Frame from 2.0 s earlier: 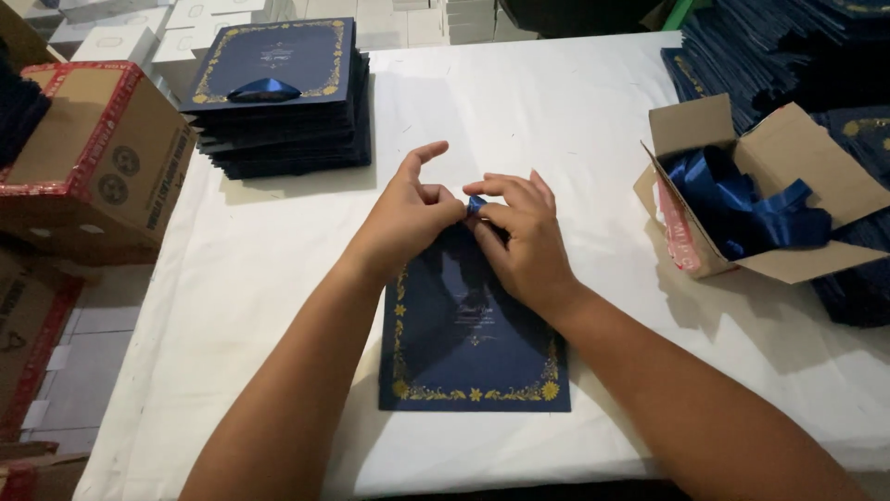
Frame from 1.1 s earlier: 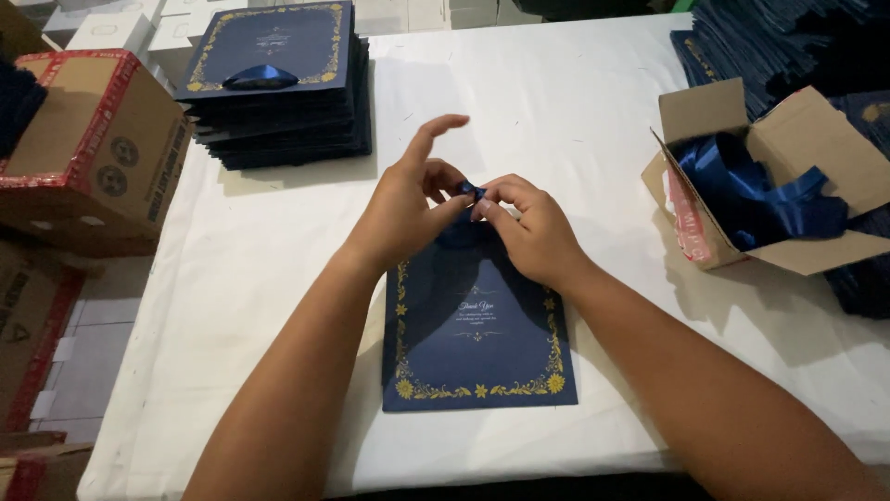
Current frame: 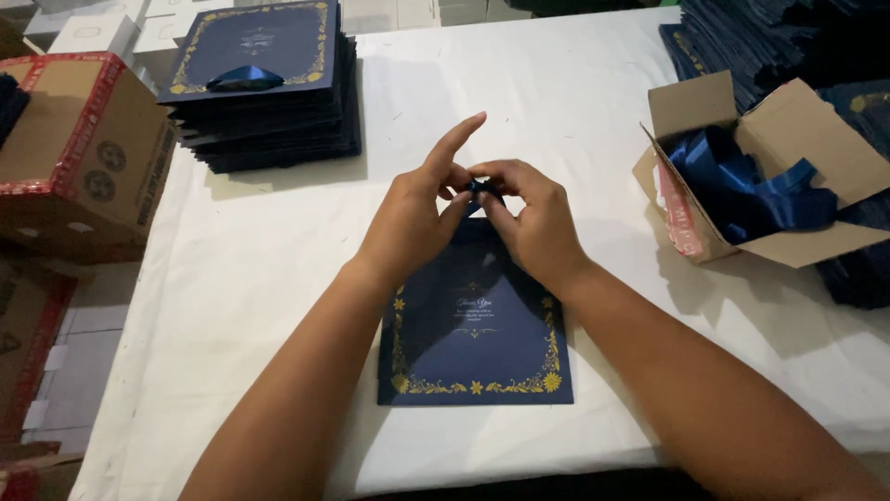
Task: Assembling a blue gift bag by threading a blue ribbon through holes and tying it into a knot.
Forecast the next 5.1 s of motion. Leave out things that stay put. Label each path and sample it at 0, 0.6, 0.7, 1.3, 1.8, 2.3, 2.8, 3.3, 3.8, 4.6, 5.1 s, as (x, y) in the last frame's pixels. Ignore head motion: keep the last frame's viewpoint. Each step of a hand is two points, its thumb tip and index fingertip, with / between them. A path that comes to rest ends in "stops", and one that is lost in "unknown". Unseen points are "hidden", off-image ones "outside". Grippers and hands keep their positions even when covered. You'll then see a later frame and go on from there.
navy gift bag with gold border: (474, 309) (478, 307) (477, 307) (476, 311) (479, 313) (483, 316) (486, 319) (489, 320) (491, 322) (478, 323) (478, 324)
blue satin ribbon: (476, 199) (481, 202) (481, 202) (473, 203) (470, 209) (473, 187) (474, 187) (483, 191) (480, 176) (498, 196) (491, 200)
left hand: (466, 200)/(474, 117) (480, 187)/(482, 177) (474, 181)/(478, 178) (461, 193)/(465, 193) (465, 184)/(469, 186) (465, 173)/(472, 176) (465, 171)/(469, 171) (472, 177)/(473, 178) (455, 167)/(471, 161) (485, 202)/(494, 200) (483, 203)/(490, 198)
right hand: (477, 194)/(475, 173) (492, 186)/(487, 180) (493, 187)/(488, 182) (478, 195)/(485, 191) (481, 193)/(479, 190) (476, 193)/(468, 194) (486, 188)/(472, 196) (494, 191)/(478, 203) (494, 171)/(479, 188) (491, 193)/(496, 187) (498, 192)/(500, 188)

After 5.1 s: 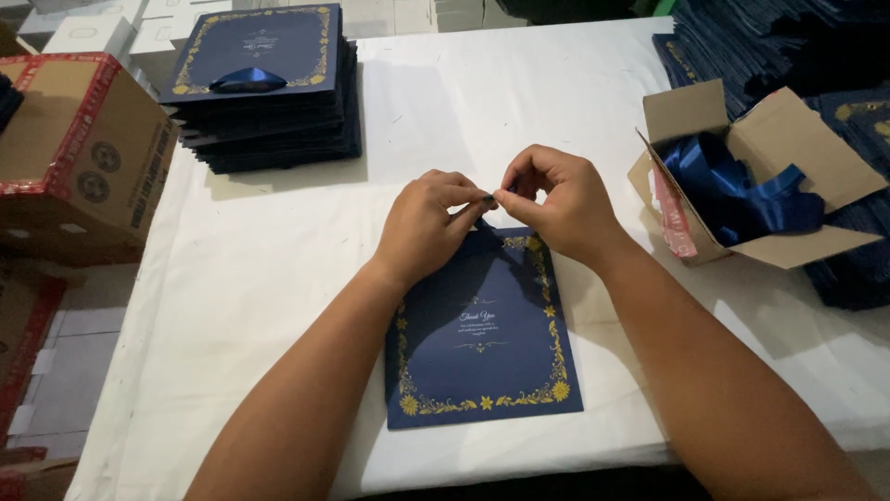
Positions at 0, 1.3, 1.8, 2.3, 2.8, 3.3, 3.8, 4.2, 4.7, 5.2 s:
navy gift bag with gold border: (478, 323) (479, 322) (477, 322) (507, 318) (617, 419) (631, 479) (609, 394) (611, 355) (548, 288) (530, 226)
blue satin ribbon: (492, 202) (493, 205) (488, 188) (593, 154) (711, 360) outside (587, 442) (591, 394) (522, 238) hidden
left hand: (484, 204)/(491, 199) (492, 206)/(496, 203) (467, 195)/(461, 198) (491, 279)/(463, 262) (529, 399)/(470, 438) outside/(517, 453) outside/(503, 403) (562, 475)/(544, 394) (472, 253)/(478, 232) (370, 191)/(345, 121)
right hand: (499, 193)/(501, 190) (499, 197)/(498, 195) (504, 167)/(505, 158) (634, 59)/(721, 13) (795, 249)/outside (651, 461)/(666, 427) outside/(626, 411) (644, 402)/(671, 385) (843, 308)/(836, 301) (602, 309)/(608, 244)

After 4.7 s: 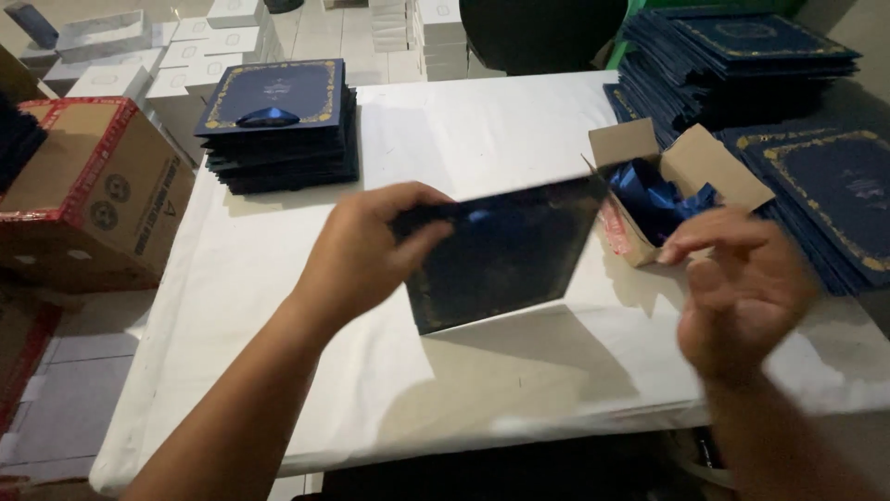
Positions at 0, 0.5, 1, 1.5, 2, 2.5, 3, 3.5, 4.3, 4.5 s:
navy gift bag with gold border: (501, 253) (489, 219) (471, 295) stops
blue satin ribbon: hidden hidden hidden (688, 208) (603, 232) (504, 259) (590, 276) (659, 289) (608, 280) (601, 271)
left hand: (446, 232)/(451, 216) (369, 198)/(350, 144) (487, 277)/(482, 222) (482, 278)/(479, 231) (473, 261)/(455, 187) (441, 258)/(453, 252) (458, 264)/(450, 285) (445, 259)/(463, 238) (454, 227)/(451, 216) (457, 231)/(458, 219)
right hand: (692, 254)/(691, 252) (550, 282)/(553, 232) (564, 269)/(568, 225) (696, 214)/(705, 205) (654, 43)/(644, 65) (552, 271)/(563, 284) (695, 312)/(730, 296) (480, 245)/(476, 246) (470, 225)/(469, 220) (468, 226)/(466, 231)

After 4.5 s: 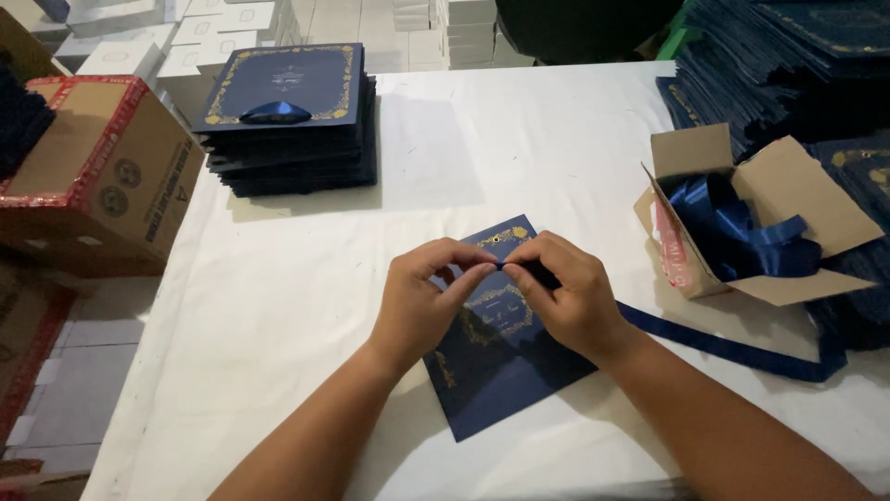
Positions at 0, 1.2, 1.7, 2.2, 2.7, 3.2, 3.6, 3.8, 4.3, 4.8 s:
left hand: (492, 266)/(494, 251) (494, 272)/(494, 267) (483, 262)/(488, 240) (490, 273)/(496, 262) (499, 282)/(501, 270) (495, 280)/(496, 269) (490, 282)/(493, 275) (489, 282)/(493, 276) (488, 286)/(495, 278) (476, 283)/(492, 278)
right hand: (507, 261)/(503, 265) (505, 272)/(500, 268) (510, 269)/(502, 273) (505, 268)/(499, 276) (507, 274)/(500, 279) (506, 277)/(497, 281) (504, 276)/(500, 270) (502, 279)/(497, 278) stops

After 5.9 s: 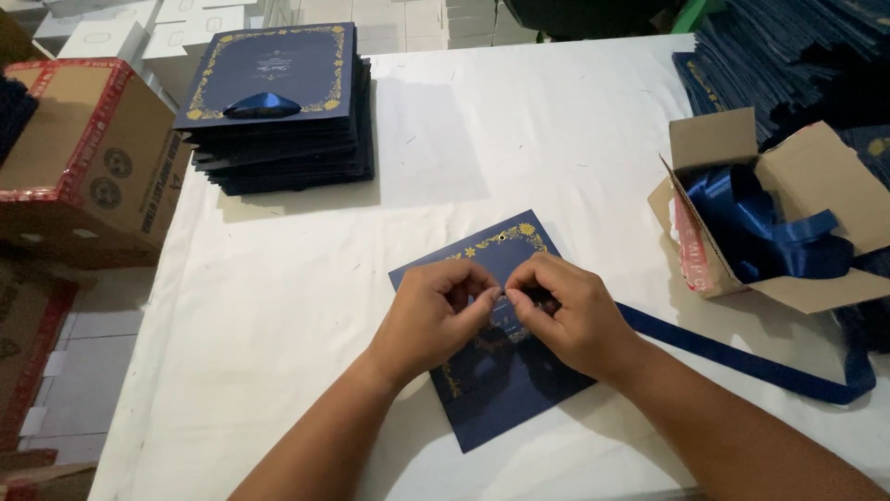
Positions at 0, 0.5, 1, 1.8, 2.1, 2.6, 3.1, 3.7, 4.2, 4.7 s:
navy gift bag with gold border: (498, 324) (498, 324) (506, 329) (511, 363) (512, 364) (516, 366) (517, 366) (515, 372) (509, 380) (511, 380)
blue satin ribbon: (681, 338) (683, 333) (719, 353) (706, 352) (703, 348) (703, 351) (705, 352) (704, 343) (469, 261) (543, 269)
left hand: (494, 295)/(498, 293) (491, 277)/(493, 286) (490, 248)/(482, 234) (484, 256)/(510, 257) (496, 267)/(514, 258) (506, 273)/(520, 256) (505, 271)/(520, 251) (481, 241)/(496, 210) (434, 204)/(430, 165) (536, 285)/(515, 263)
right hand: (509, 288)/(507, 294) (512, 280)/(509, 282) (533, 243)/(534, 245) (520, 265)/(523, 266) (516, 265)/(520, 265) (512, 269)/(520, 269) (510, 276)/(512, 268) (502, 300)/(519, 255) (503, 298)/(516, 245) (564, 266)/(551, 262)

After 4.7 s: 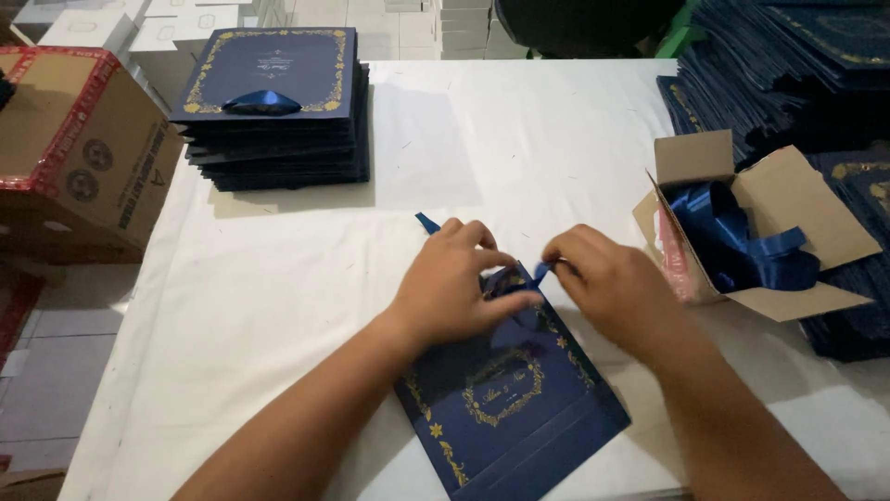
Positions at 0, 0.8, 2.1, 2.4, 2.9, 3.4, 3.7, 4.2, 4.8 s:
navy gift bag with gold border: (503, 383) (505, 390) (510, 387) (534, 376) stops
blue satin ribbon: (537, 274) (409, 223) (453, 283) (475, 277) (501, 300) (529, 259) (508, 297) (532, 286) (532, 289)
left hand: (530, 290)/(510, 268) (280, 104)/(317, 151) (430, 262)/(419, 292) (425, 272)/(419, 282) (479, 300)/(467, 307) (515, 313)/(509, 315) (519, 298)/(515, 293) (473, 245)/(482, 248) (495, 285)/(505, 271)
right hand: (558, 272)/(545, 268) (476, 317)/(474, 245) (483, 308)/(478, 263) (531, 272)/(521, 226) (514, 278)/(504, 249) (491, 317)/(472, 271) (497, 308)/(492, 252) (513, 281)/(509, 273) (512, 279)/(508, 279)

